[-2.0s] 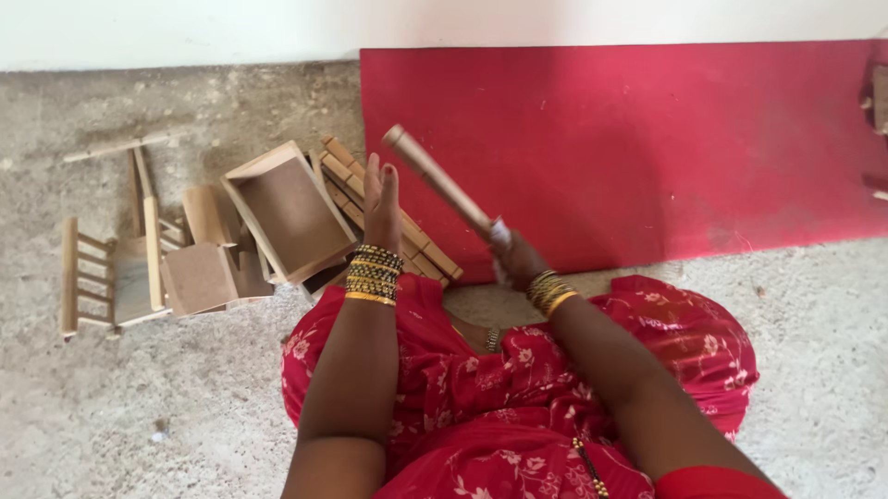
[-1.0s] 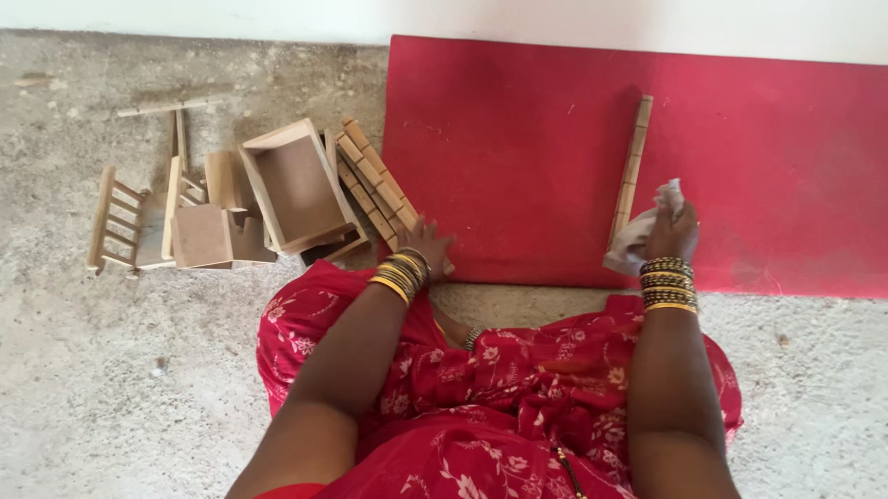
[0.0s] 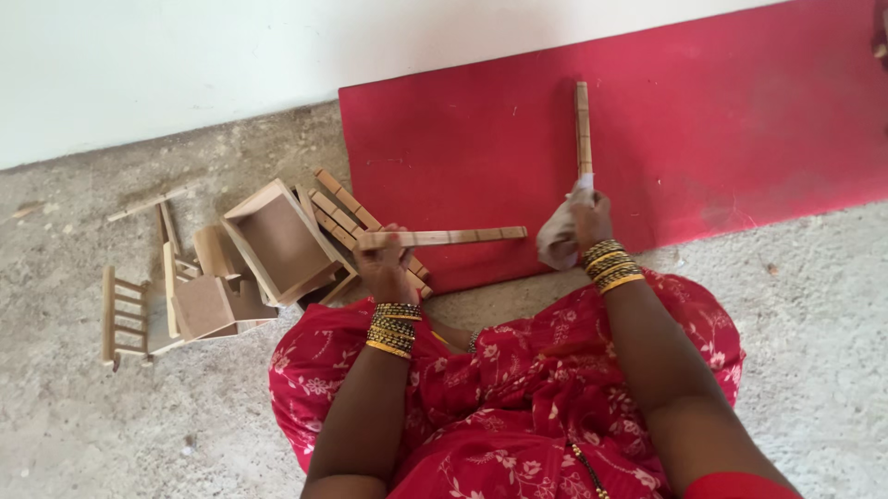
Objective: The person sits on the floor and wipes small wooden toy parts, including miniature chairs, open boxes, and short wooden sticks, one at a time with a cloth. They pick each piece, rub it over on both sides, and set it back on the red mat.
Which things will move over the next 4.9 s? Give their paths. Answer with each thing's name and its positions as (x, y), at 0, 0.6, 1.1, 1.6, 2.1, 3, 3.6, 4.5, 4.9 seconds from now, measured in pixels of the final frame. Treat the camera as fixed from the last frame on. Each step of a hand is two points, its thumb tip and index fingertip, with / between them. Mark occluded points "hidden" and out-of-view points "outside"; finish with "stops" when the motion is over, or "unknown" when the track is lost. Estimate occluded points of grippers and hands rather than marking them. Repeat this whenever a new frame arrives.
grey wiping cloth: (562, 229) (498, 239) (495, 238) (483, 236) (485, 222) (457, 234) (495, 218) (468, 232) (451, 233)
grooved wooden stick: (443, 237) (466, 250) (466, 249) (466, 244) (475, 247) (481, 249) (485, 252) (471, 253) (473, 257)
left hand: (394, 235)/(381, 229) (427, 261)/(420, 248) (430, 258)/(423, 244) (437, 242)/(426, 233) (452, 255)/(448, 245) (468, 259)/(454, 246) (473, 276)/(470, 255) (437, 256)/(436, 237) (431, 253)/(440, 244)
right hand: (576, 193)/(585, 187) (492, 245)/(493, 238) (483, 269)/(494, 259) (497, 226)/(480, 231) (499, 222)/(490, 227) (479, 238)/(475, 233) (512, 208)/(501, 215) (486, 218)/(481, 224) (468, 236)/(461, 237)

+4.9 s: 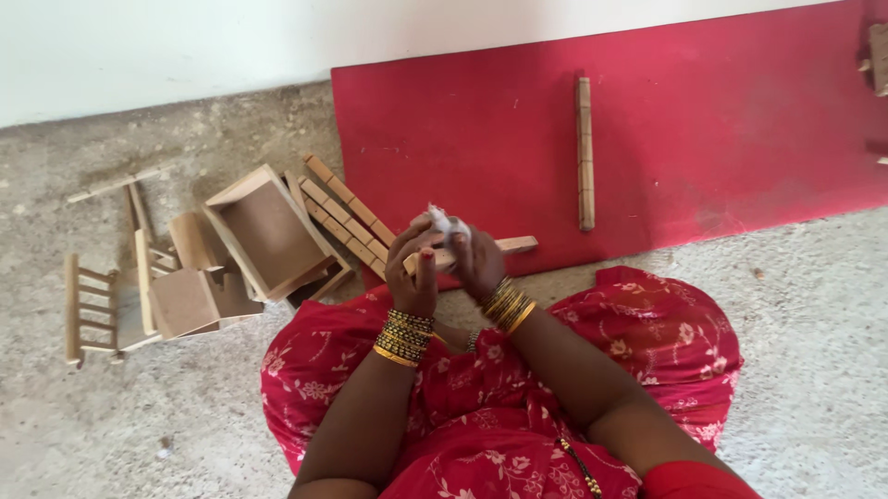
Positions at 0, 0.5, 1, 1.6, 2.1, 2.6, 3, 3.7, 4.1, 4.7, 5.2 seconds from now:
grey wiping cloth: (444, 226) (495, 230) (571, 214) (565, 197) (541, 213) (559, 217) (539, 225) (529, 213) (540, 219) (537, 175) (541, 193)
grooved wooden stick: (470, 254) (434, 241) (573, 167) (570, 148) (572, 159) (590, 159) stops
grooved wooden stick: (359, 208) (359, 208) (359, 208) (359, 208) (359, 208) (356, 205) (396, 191) (437, 194) (459, 204) (529, 234) (545, 179)
left hand: (425, 248)/(433, 238) (349, 220)/(372, 221) (417, 230)/(422, 227) (452, 267)/(430, 246) (417, 259)/(407, 250) (423, 254)/(416, 247) (446, 264)/(432, 239) (443, 261)/(416, 226) (451, 236)/(437, 233) (498, 262)/(496, 268) (506, 274)/(497, 242)
right hand: (462, 230)/(453, 230) (498, 255)/(505, 229) (563, 204)/(587, 187) (580, 177)/(571, 166) (544, 219)/(534, 203) (531, 242)/(540, 212) (529, 232)/(543, 217) (530, 202)/(533, 210) (541, 192)/(543, 199) (547, 188)/(561, 164) (554, 193)/(532, 192)

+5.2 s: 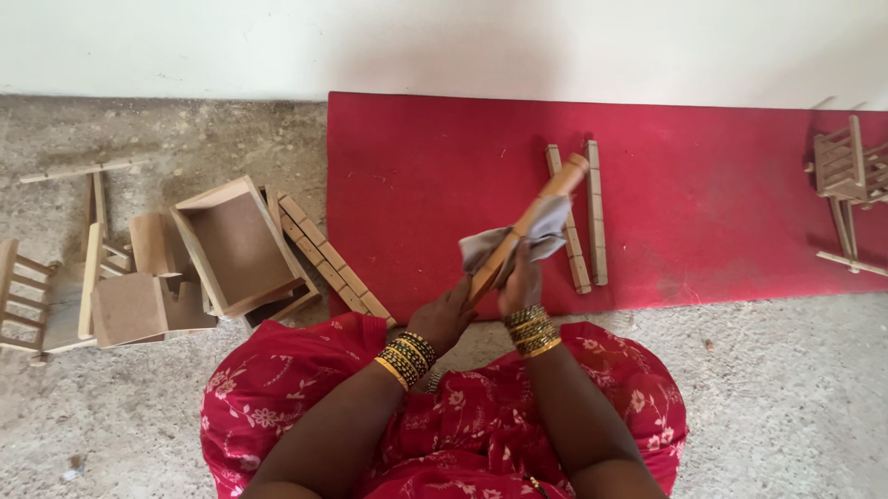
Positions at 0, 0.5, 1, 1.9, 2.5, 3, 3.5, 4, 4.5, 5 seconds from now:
grey wiping cloth: (516, 240) (470, 274) (459, 272) (433, 279) (423, 278) (469, 290) (586, 261) (576, 240) (491, 270) (492, 260)
grooved wooden stick: (523, 230) (423, 277) (420, 274) (415, 276) (422, 279) (417, 274) (578, 197) (587, 205) (580, 222) (580, 222)
grooved wooden stick: (336, 258) (336, 258) (336, 258) (336, 258) (336, 258) (336, 258) (336, 258) (325, 247) (380, 225) (381, 223)
grooved wooden stick: (329, 272) (329, 272) (329, 272) (329, 272) (329, 272) (329, 272) (329, 272) (315, 255) (365, 218) (368, 219)
left hand: (473, 314)/(468, 281) (347, 229)/(385, 227) (338, 230)/(367, 258) (408, 239)/(435, 234) (399, 236)/(420, 218) (358, 226)/(382, 207) (407, 244)/(369, 228) (381, 292)/(332, 253) (393, 279)/(383, 243) (396, 265)/(388, 255)
right hand: (529, 242)/(509, 237) (486, 261)/(475, 255) (451, 287)/(447, 265) (407, 292)/(421, 258) (405, 286)/(417, 266) (452, 291)/(465, 286) (578, 250)/(595, 238) (591, 241)/(595, 225) (490, 301)/(485, 271) (498, 292)/(496, 267)

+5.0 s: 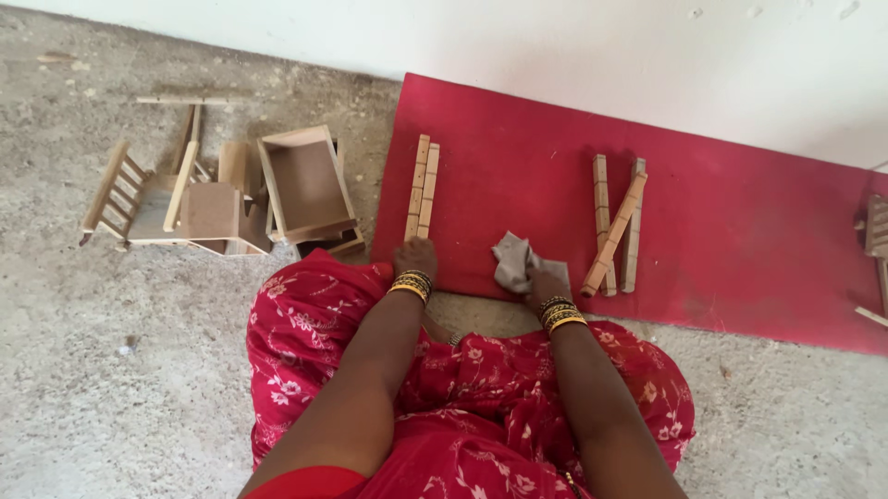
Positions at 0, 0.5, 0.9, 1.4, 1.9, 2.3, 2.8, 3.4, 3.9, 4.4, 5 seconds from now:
grey wiping cloth: (522, 263) (519, 269) (519, 278) (568, 201) (501, 270) (507, 271) (524, 265) (501, 271) (513, 263) (519, 274) (511, 260)
grooved wooden stick: (426, 204) (426, 204) (426, 204) (426, 204) (426, 204) (426, 204) (426, 204) (428, 207) (473, 216) (466, 250) (450, 247)
left hand: (430, 248)/(425, 238) (432, 244)/(430, 235) (434, 255)/(429, 244) (430, 262)/(423, 247) (425, 260)/(417, 248) (425, 262)/(417, 249) (422, 253)/(412, 248) (425, 271)/(407, 256) (444, 262)/(437, 240) (426, 263)/(433, 244) (405, 206)/(417, 218)
right hand: (522, 294)/(524, 271) (541, 261)/(533, 250) (536, 273)/(570, 276) (552, 247)/(550, 240) (511, 260)/(528, 245) (519, 252)/(513, 257) (516, 297)/(534, 260) (515, 280)/(512, 273) (519, 271)/(507, 271) (520, 265)/(529, 264) (509, 253)/(515, 248)

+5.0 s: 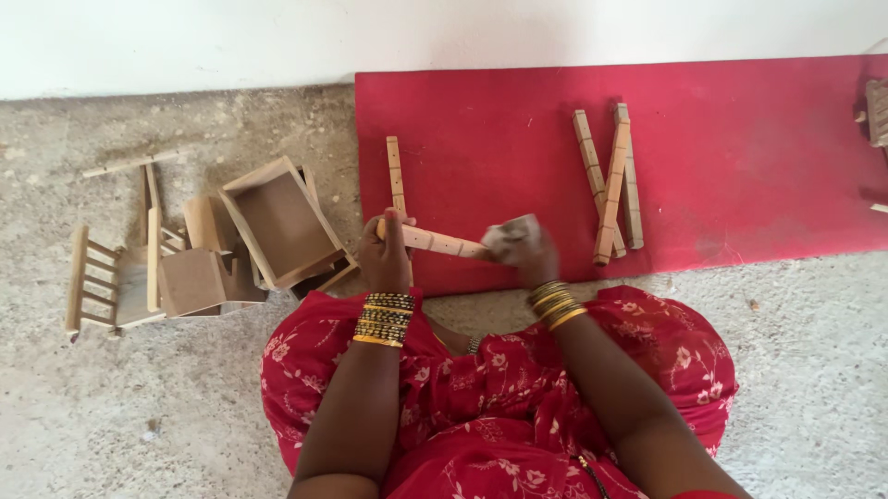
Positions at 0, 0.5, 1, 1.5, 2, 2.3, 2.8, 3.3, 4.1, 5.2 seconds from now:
grey wiping cloth: (511, 237) (478, 247) (490, 225) (430, 245) (459, 244) (455, 250) (503, 250) (483, 253) (447, 259) (512, 250)
grooved wooden stick: (447, 245) (450, 250) (445, 246) (458, 252) (455, 251) (453, 253) (442, 245) (455, 264) (444, 272) (459, 209)
left hand: (390, 214)/(406, 222) (383, 216)/(402, 221) (395, 211)/(411, 218) (395, 218)/(409, 212) (402, 216)/(421, 207) (402, 228)/(417, 212) (401, 212)/(402, 200) (415, 236)/(421, 207) (427, 262)/(446, 227) (397, 210)/(417, 204)
right hand: (507, 231)/(512, 224) (459, 256)/(456, 236) (508, 212)/(506, 207) (421, 256)/(432, 228) (443, 253)/(453, 229) (437, 250)/(448, 238) (480, 259)/(496, 234) (435, 237)/(429, 232) (452, 240)/(445, 257) (504, 235)/(510, 234)

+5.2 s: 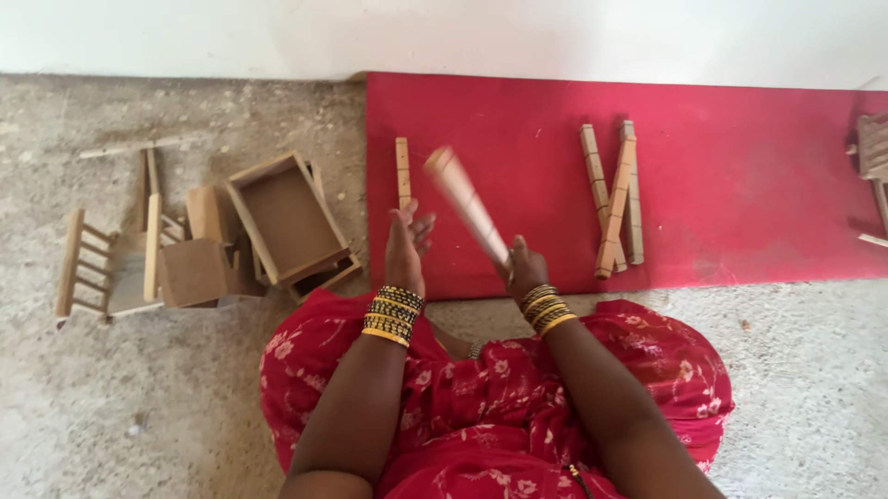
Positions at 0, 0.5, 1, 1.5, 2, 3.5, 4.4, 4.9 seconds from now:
grey wiping cloth: (511, 258) (581, 235) (583, 230) (580, 233) (567, 236) (614, 243) (563, 238) (559, 235)
grooved wooden stick: (472, 215) (583, 195) (605, 201) (605, 216) stops
grooved wooden stick: (404, 197) (404, 197) (407, 202) (488, 247) (494, 252) (593, 193) (598, 210) (598, 210)
open wooden box: (287, 218) (287, 218) (287, 218) (287, 218) (287, 218) (287, 218) (287, 210) (401, 199)
left hand: (400, 211)/(419, 206) (434, 248)/(398, 223) (408, 255)/(387, 250) (439, 267)/(436, 248) (430, 250)/(433, 223) (406, 218)/(408, 217) (339, 232)/(328, 228) (353, 219)/(361, 222)
right hand: (504, 242)/(509, 242) (563, 246)/(588, 226) (578, 243)/(591, 221) (573, 239)/(587, 222) (561, 242)/(563, 229) (606, 245)/(620, 232) (555, 242)/(563, 225) (551, 237)/(556, 225)

